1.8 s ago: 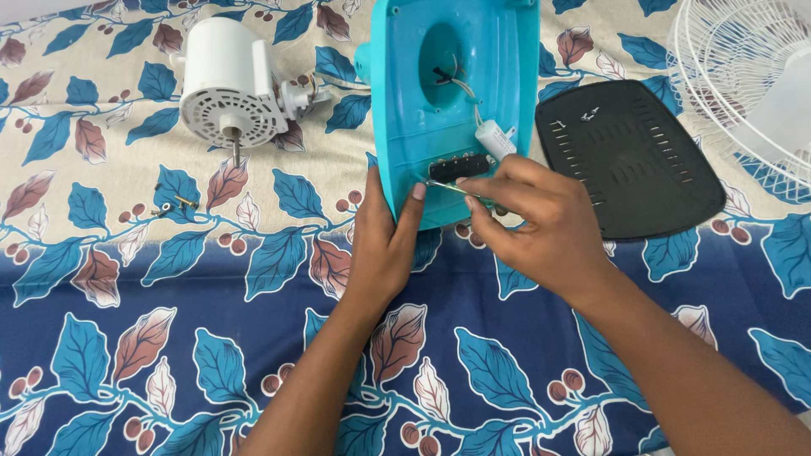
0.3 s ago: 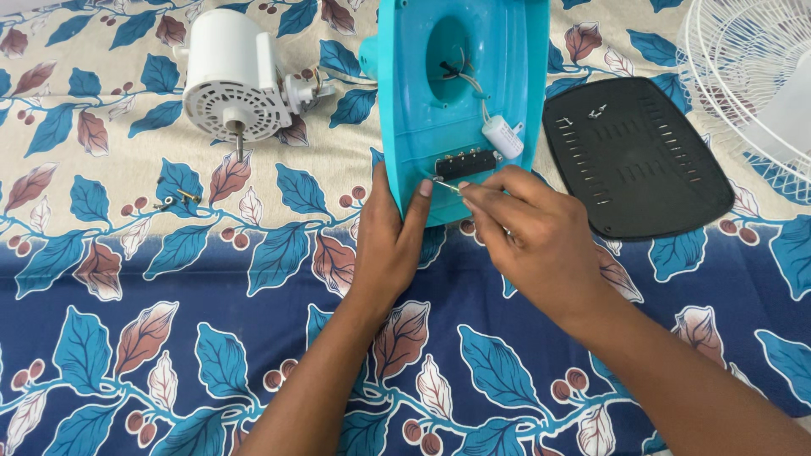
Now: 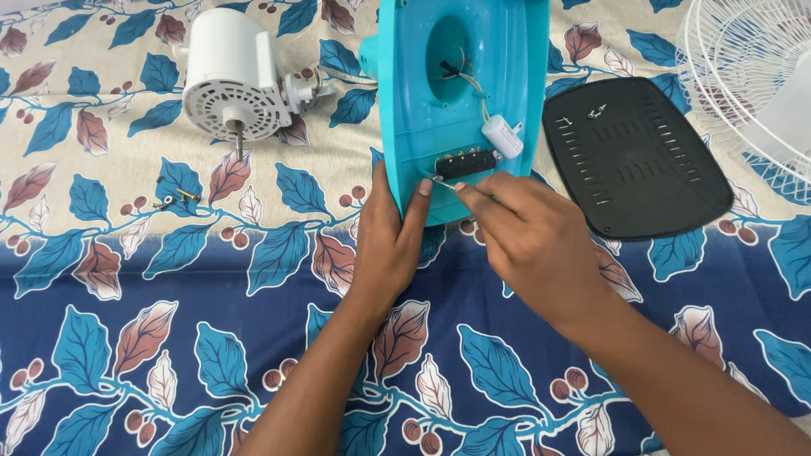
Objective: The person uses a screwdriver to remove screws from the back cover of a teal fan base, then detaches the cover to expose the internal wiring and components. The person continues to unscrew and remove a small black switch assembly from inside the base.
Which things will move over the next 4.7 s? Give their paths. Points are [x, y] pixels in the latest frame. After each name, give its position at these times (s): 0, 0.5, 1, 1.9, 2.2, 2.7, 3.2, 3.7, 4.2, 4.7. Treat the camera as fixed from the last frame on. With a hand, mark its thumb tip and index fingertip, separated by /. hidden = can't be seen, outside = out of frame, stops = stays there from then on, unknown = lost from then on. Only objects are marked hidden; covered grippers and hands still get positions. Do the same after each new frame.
green-handled screwdriver: [456, 189] [465, 190] [461, 192] [454, 193] [476, 200] [477, 200] [458, 191] [482, 194] stops
right hand: [478, 220]/[461, 189] [475, 207]/[473, 181] [474, 213]/[464, 190] [463, 219]/[460, 197] [466, 210]/[472, 195] [466, 208]/[471, 193] [482, 209]/[463, 189] [480, 209]/[487, 187] [479, 206]/[482, 189] [478, 207]/[475, 189]

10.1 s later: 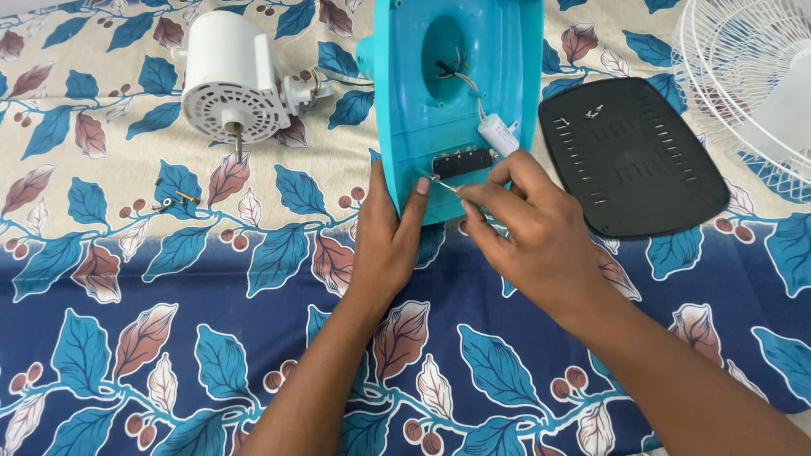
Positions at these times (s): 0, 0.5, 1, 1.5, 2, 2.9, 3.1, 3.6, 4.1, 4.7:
right hand: [467, 213]/[465, 192] [470, 214]/[464, 191] [469, 214]/[463, 190] [463, 208]/[465, 191] [466, 215]/[462, 196] [466, 212]/[466, 193] [465, 209]/[469, 195] [469, 212]/[467, 192] [469, 211]/[470, 193] [453, 201]/[461, 172]

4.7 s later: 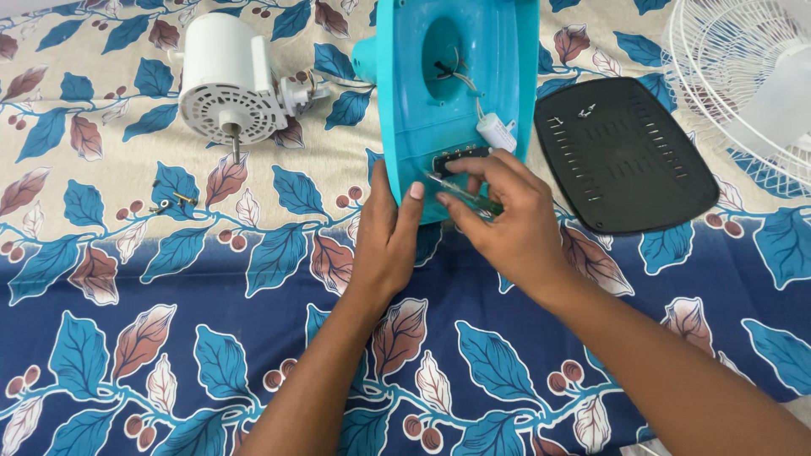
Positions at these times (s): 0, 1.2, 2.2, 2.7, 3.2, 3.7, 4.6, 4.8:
teal fan base: [456, 108] [456, 102] [436, 99] [422, 98] [419, 95] [422, 96] stops
green-handled screwdriver: [466, 196] [647, 115] [654, 116] [511, 175] [512, 173] [517, 174] [503, 171] [500, 169]
left hand: [417, 183]/[408, 165] [423, 182]/[408, 155] [388, 167]/[394, 159] [414, 175]/[385, 156] [410, 172]/[380, 157] [412, 171]/[384, 157] [426, 178]/[395, 152] [423, 178]/[391, 155]
right hand: [448, 200]/[455, 171] [618, 141]/[626, 128] [624, 138]/[633, 115] [516, 185]/[500, 166] [518, 180]/[502, 165] [513, 182]/[505, 167] [506, 187]/[507, 173] [507, 184]/[505, 164]

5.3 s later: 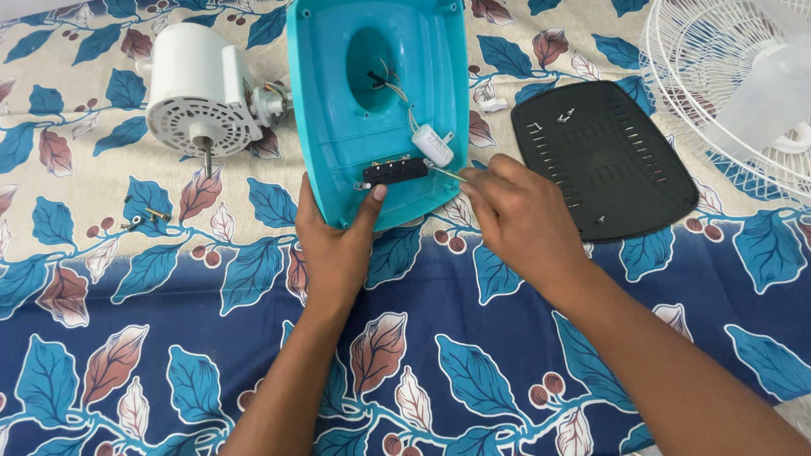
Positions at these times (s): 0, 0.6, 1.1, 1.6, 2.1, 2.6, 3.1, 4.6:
green-handled screwdriver: [460, 179] [460, 180] [446, 184] [480, 181] [475, 179] [471, 178] [471, 179] [478, 182]

